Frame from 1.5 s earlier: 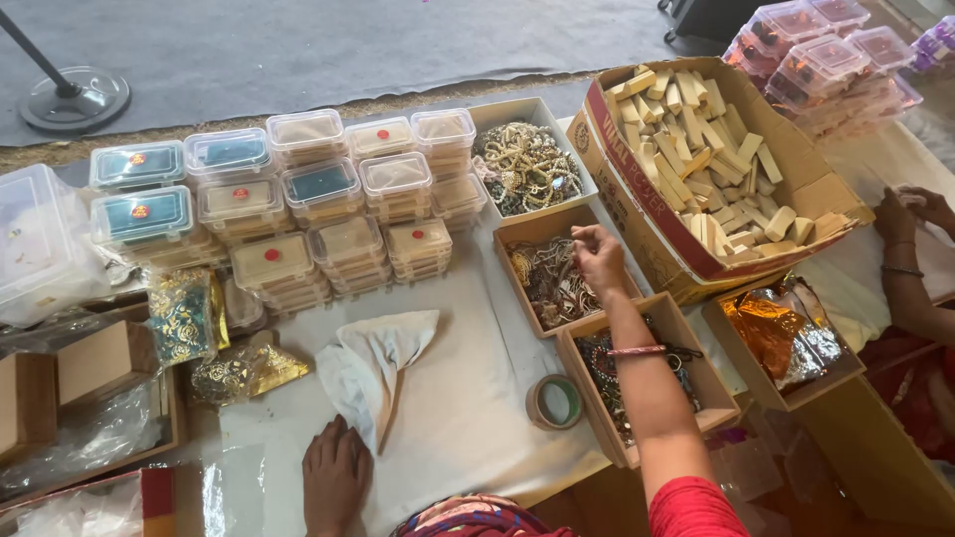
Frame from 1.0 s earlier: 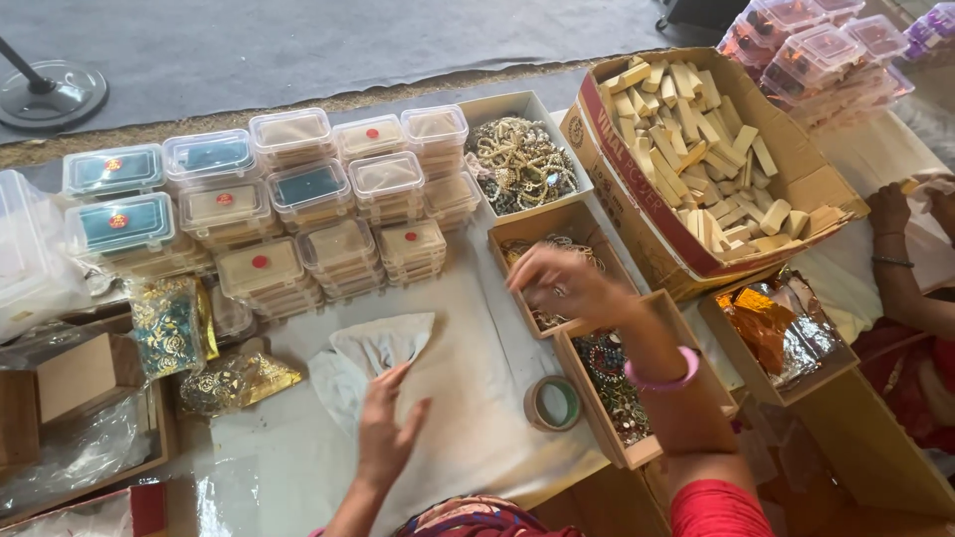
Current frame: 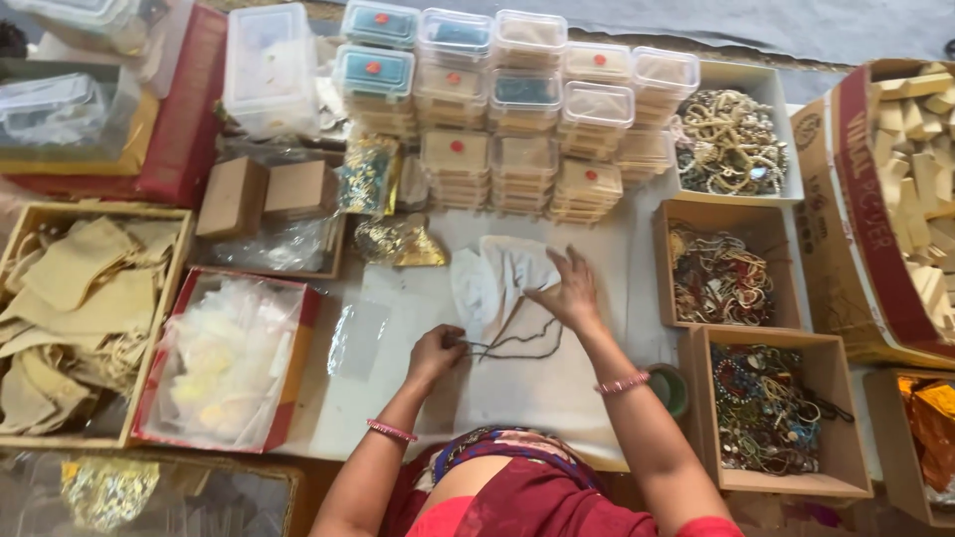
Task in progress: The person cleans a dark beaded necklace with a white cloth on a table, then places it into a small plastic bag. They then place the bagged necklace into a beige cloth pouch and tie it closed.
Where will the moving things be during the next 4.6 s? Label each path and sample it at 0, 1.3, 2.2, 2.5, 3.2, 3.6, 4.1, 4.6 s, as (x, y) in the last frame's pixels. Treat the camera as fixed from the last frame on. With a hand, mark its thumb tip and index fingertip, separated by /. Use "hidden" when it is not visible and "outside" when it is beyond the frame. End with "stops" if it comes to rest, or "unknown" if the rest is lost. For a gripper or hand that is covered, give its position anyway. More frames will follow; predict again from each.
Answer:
dark beaded necklace: (516, 345) (447, 311) (539, 305) (491, 322) (485, 321) (476, 323) (530, 306) (476, 325)
white cloth: (500, 280) (494, 312) (482, 309) (551, 295) (539, 293) (519, 296) (458, 313) (520, 288)
left hand: (463, 345)/(462, 335) (477, 340)/(478, 334) (448, 342)/(444, 334) stops
right hand: (527, 292)/(549, 250) (527, 326)/(505, 305) (492, 337)/(489, 312) (559, 306)/(564, 286) (549, 311)/(540, 292) (534, 321)/(512, 296) (455, 344)/(453, 317) (531, 318)/(517, 289)

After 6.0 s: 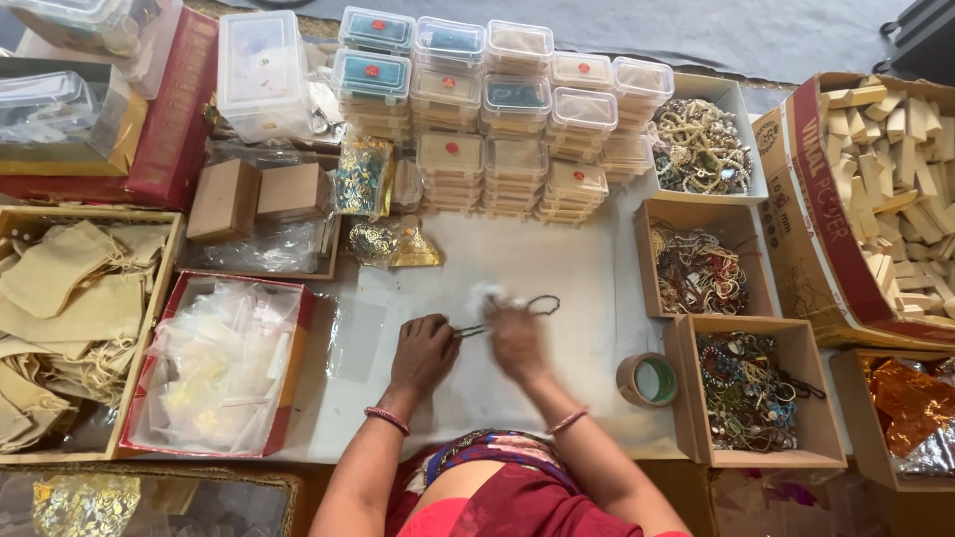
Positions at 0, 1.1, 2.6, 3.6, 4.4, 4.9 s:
dark beaded necklace: (477, 330) (504, 322) (504, 338) (540, 327) (538, 315) (508, 326)
white cloth: (489, 300) (564, 294) (562, 321) (470, 308) (471, 302) (574, 294)
right hand: (501, 328)/(491, 303) (572, 321)/(555, 300) (564, 352)/(562, 349) (484, 334)/(475, 316) (478, 334)/(468, 315) (569, 313)/(565, 296)

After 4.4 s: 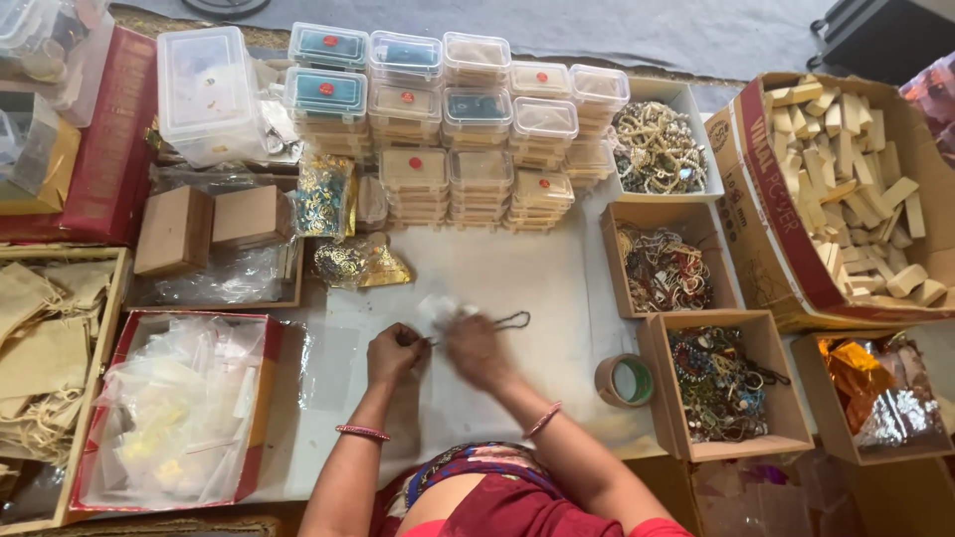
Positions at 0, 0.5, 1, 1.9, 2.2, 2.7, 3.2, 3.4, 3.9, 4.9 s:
dark beaded necklace: (510, 319) (480, 333) (458, 335) (458, 337) (465, 331) (466, 329) (496, 324) (505, 320) (461, 336) hidden
white cloth: (442, 312) (545, 296) (494, 317) (506, 312) (516, 291) (525, 305) (424, 319) (443, 321) (481, 296) (465, 337)
left hand: (421, 342)/(415, 342) (426, 341)/(420, 342) (423, 345)/(418, 341) (416, 344)/(415, 341) (419, 341)/(414, 338) (423, 343)/(416, 340) (414, 343)/(414, 339) (418, 344)/(416, 340) (440, 329)/(440, 329) (463, 340)/(469, 319)
right hand: (451, 343)/(439, 325) (541, 315)/(536, 299) (504, 343)/(481, 323) (510, 335)/(496, 317) (513, 318)/(514, 292) (523, 327)/(515, 306) (434, 346)/(420, 321) (451, 342)/(442, 331) (499, 323)/(493, 306) (485, 328)/(480, 318)

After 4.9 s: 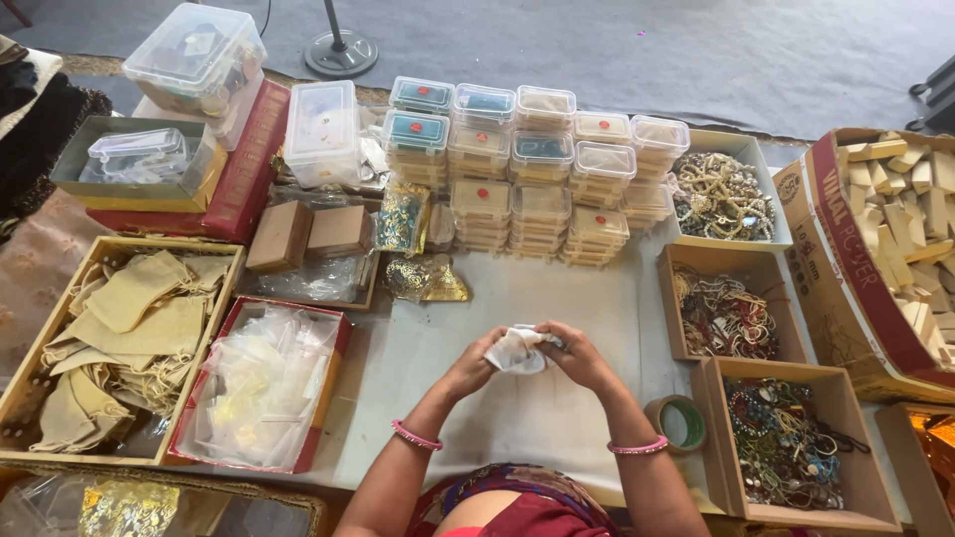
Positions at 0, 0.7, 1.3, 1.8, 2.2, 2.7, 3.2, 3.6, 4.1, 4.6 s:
dark beaded necklace: hidden hidden (500, 343) (512, 351) (521, 357) (522, 323) (511, 341) (552, 324) (530, 338) (538, 356)
white cloth: (516, 351) (523, 355) (556, 361) (527, 363) (581, 354) (489, 344) (566, 310) (546, 339) (551, 321) (548, 343)
left hand: (514, 353)/(522, 334) (510, 355)/(513, 339) (473, 338)/(481, 340) (515, 353)/(521, 353) (489, 339)/(489, 356) (468, 352)/(461, 343) (468, 357)/(471, 352) (522, 347)/(526, 341) (514, 340)/(519, 335) (529, 350)/(520, 344)
right hand: (536, 345)/(532, 335) (543, 351)/(537, 337) (561, 354)/(563, 338) (535, 352)/(535, 337) (585, 342)/(586, 332) (471, 380)/(467, 345) (547, 337)/(559, 307) (549, 372)/(536, 352) (559, 357)/(546, 328) (572, 359)/(554, 352)

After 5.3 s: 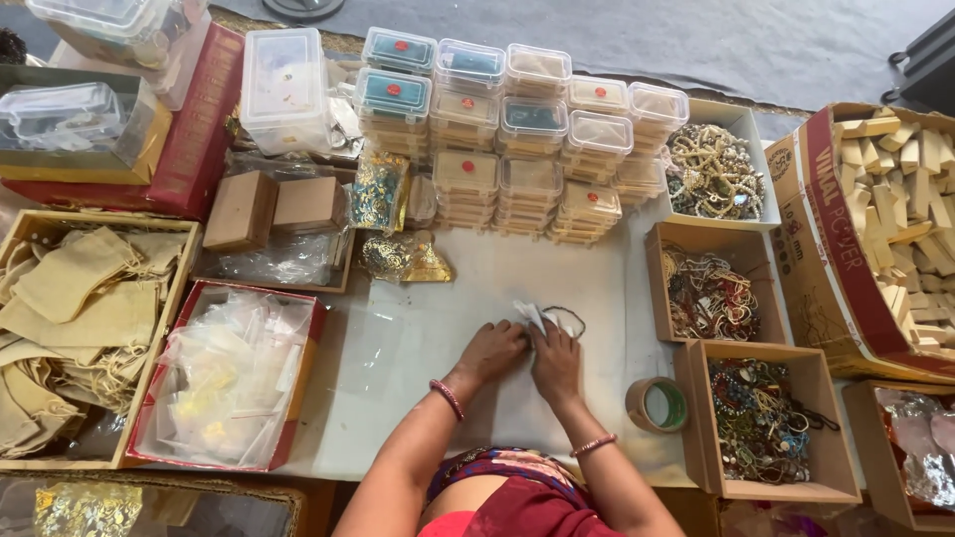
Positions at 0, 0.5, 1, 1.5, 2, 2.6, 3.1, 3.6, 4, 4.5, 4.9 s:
dark beaded necklace: (567, 316) (530, 334) (522, 336) (492, 336) (536, 329) (497, 335) (512, 333) (483, 339) (508, 333) (506, 337) (495, 340)
white cloth: (537, 316) (543, 321) (579, 315) (531, 310) (470, 324) (532, 297) (568, 300) (502, 319) (550, 295) (552, 318) (509, 305)
left hand: (518, 348)/(518, 343) (505, 329)/(508, 318) (470, 334)/(464, 319) (460, 341)/(450, 336) (459, 337)/(450, 334) (461, 341)/(451, 336) (460, 342)/(450, 336) (460, 337)/(450, 338) (465, 340)/(454, 337) (466, 340)/(458, 337) (468, 335)/(464, 333)
right hand: (541, 346)/(533, 324) (555, 351)/(542, 332) (586, 336)/(575, 329) (524, 346)/(526, 318) (473, 356)/(469, 329) (534, 328)/(530, 308) (561, 333)/(566, 308) (496, 353)/(491, 326) (555, 319)/(552, 305) (552, 345)/(546, 321) (521, 336)/(514, 314)

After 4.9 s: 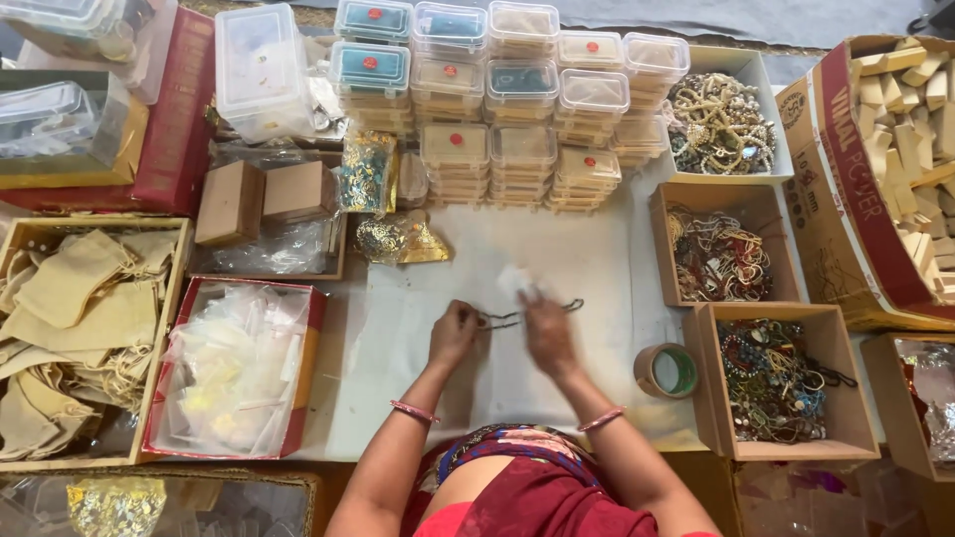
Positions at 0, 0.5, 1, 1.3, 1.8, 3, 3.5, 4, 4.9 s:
dark beaded necklace: (504, 319) (530, 312) (500, 318) (538, 314) (559, 311) (542, 312) (530, 328) (516, 290) (524, 308)
white cloth: (516, 283) (588, 288) (524, 294) (606, 280) (489, 307) (549, 269) stops
left hand: (476, 315)/(473, 314) (476, 314)/(477, 311) (476, 315)/(474, 306) (482, 319)/(482, 317) (492, 316)/(491, 313) (508, 306)/(513, 313) (492, 299)/(498, 305) (483, 297)/(486, 298) (492, 299)/(494, 298)
right hand: (529, 314)/(521, 292) (587, 313)/(579, 291) (514, 332)/(517, 299) (593, 301)/(599, 280) (504, 329)/(493, 302) (559, 288)/(552, 273) stops

